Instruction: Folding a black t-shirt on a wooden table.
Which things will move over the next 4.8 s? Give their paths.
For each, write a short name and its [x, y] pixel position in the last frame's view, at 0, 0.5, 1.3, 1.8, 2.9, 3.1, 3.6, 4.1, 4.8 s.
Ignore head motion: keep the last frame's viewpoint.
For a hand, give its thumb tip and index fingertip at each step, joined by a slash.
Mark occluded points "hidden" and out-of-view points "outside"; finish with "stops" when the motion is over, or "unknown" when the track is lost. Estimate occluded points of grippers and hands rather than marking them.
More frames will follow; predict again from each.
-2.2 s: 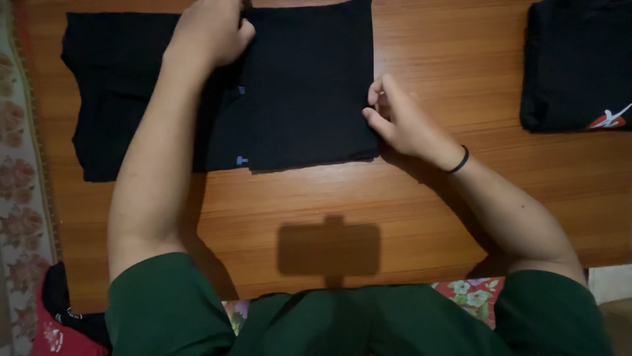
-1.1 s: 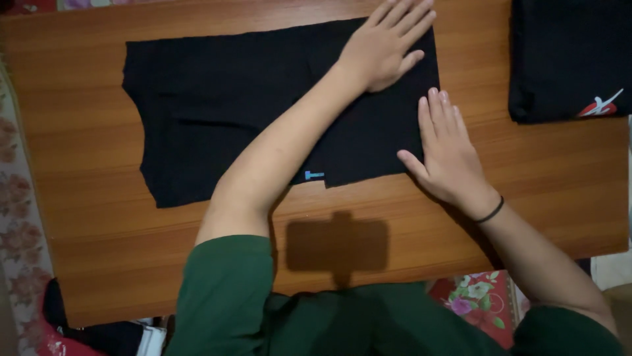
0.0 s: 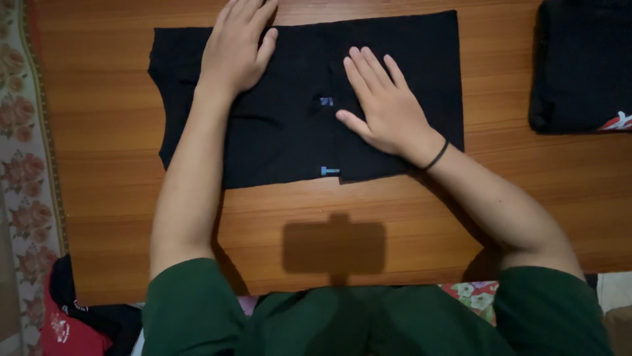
left hand: [273, 28]/outside [308, 42]/[296, 1] [356, 84]/[357, 30] [356, 78]/[352, 25] [389, 87]/[399, 41] [390, 95]/[396, 38] [387, 100]/[392, 35] stops
right hand: [340, 111]/[349, 57] [351, 159]/[355, 103] [376, 86]/[380, 34] [425, 63]/[429, 22] [394, 147]/[408, 92] [414, 102]/[435, 53] [423, 97]/[431, 50] [428, 68]/[446, 25] [393, 148]/[397, 93]

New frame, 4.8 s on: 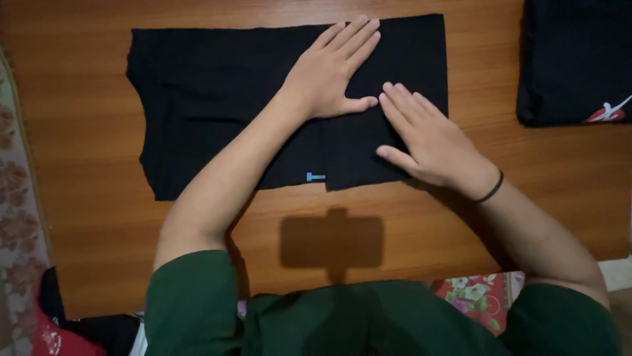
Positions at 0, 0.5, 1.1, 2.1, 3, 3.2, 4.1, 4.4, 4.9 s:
black t-shirt: [293, 106] [293, 106] [293, 106] [293, 106] [293, 106] [299, 109] [347, 103] stops
left hand: [374, 96]/[377, 29] [373, 96]/[378, 30] [372, 96]/[375, 30] [310, 57]/[313, 17] [237, 89]/[221, 47] [237, 85]/[223, 47] [245, 71]/[243, 45] [242, 47]/[244, 17] [278, 75]/[279, 44]
right hand: [382, 145]/[384, 90] [410, 63]/[432, 17] [392, 133]/[418, 83] [411, 112]/[413, 73] [438, 109]/[450, 98] [443, 109]/[449, 106] [475, 78]/[492, 66] [487, 67]/[498, 69] [488, 80]/[491, 69]

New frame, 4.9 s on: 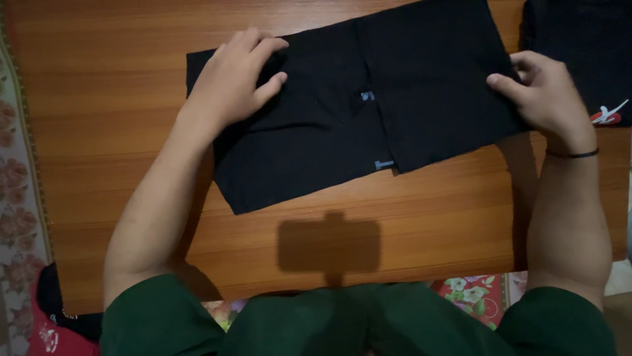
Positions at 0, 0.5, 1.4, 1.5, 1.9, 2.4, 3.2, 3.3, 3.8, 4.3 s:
black t-shirt: [354, 100] [314, 113] [276, 111] [276, 112] [277, 111] [278, 110] [278, 114] [279, 112] [283, 112] [293, 108]
left hand: [279, 73]/[281, 42] outside/[303, 20] [195, 64]/[197, 69] [192, 62]/[195, 68] [204, 59]/[196, 66] [207, 60]/[203, 63] [251, 116]/[230, 91] [277, 177]/[267, 150] [254, 202]/[256, 179] [276, 200]/[275, 195]
right hand: [494, 79]/[498, 68] [402, 115]/[378, 55] [252, 215]/[224, 171] [260, 198]/[240, 176] [281, 181]/[276, 170] [328, 169]/[329, 162] [351, 184]/[348, 172] [340, 189]/[349, 174] [338, 173]/[340, 170] [354, 159]/[362, 156]

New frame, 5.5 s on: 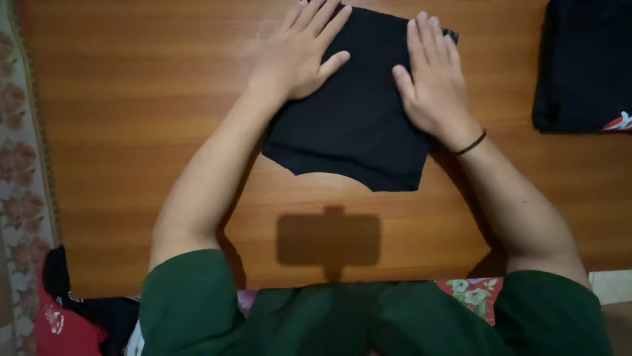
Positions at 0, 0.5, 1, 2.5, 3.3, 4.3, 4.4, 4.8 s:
left hand: [346, 55]/[346, 5] [344, 87]/[332, 32] [346, 146]/[352, 93] [356, 61]/[335, 7] [368, 52]/[380, 9] [402, 129]/[411, 84] [403, 148]/[419, 107] [399, 175]/[420, 166]
right hand: [397, 68]/[413, 22] [400, 46]/[401, 9] [375, 148]/[386, 96] [403, 30]/outside [362, 65]/[371, 12] [423, 25]/outside [428, 21]/outside [421, 24]/outside

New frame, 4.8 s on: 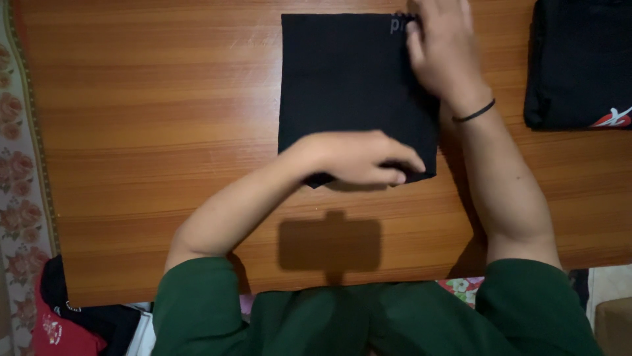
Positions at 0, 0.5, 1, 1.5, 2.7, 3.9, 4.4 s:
black t-shirt: [359, 97] [359, 97] [359, 97] [359, 97] [359, 97] [353, 151] [368, 53]
left hand: [396, 174]/[416, 165] [353, 48]/[358, 23] [353, 59]/[357, 20] [349, 59]/[357, 22] [355, 63]/[357, 17] [289, 111]/[289, 100] [263, 93]/[277, 97]
right hand: [413, 25]/outside [330, 121]/[341, 65] [406, 117]/[422, 73] [345, 142]/[347, 86] [380, 76]/[398, 23] [420, 96]/[414, 79] [464, 96]/[459, 85]

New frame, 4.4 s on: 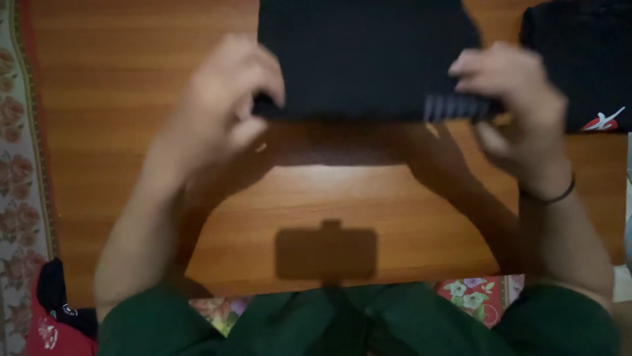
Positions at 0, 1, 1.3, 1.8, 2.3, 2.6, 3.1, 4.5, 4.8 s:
black t-shirt: [367, 54] [353, 95] [349, 97] [351, 92] stops
left hand: [260, 95]/[274, 99] [304, 182]/[302, 173] [303, 186]/[303, 175] [346, 81]/[342, 35] [345, 74]/[339, 21] stops
right hand: [465, 97]/[460, 87] [380, 178]/[389, 164] [387, 180]/[390, 177] [356, 127]/[349, 83] [438, 47]/[438, 13] [426, 55]/[425, 40] [414, 60]/[417, 56] [430, 63]/[443, 58] [426, 63]/[435, 64]

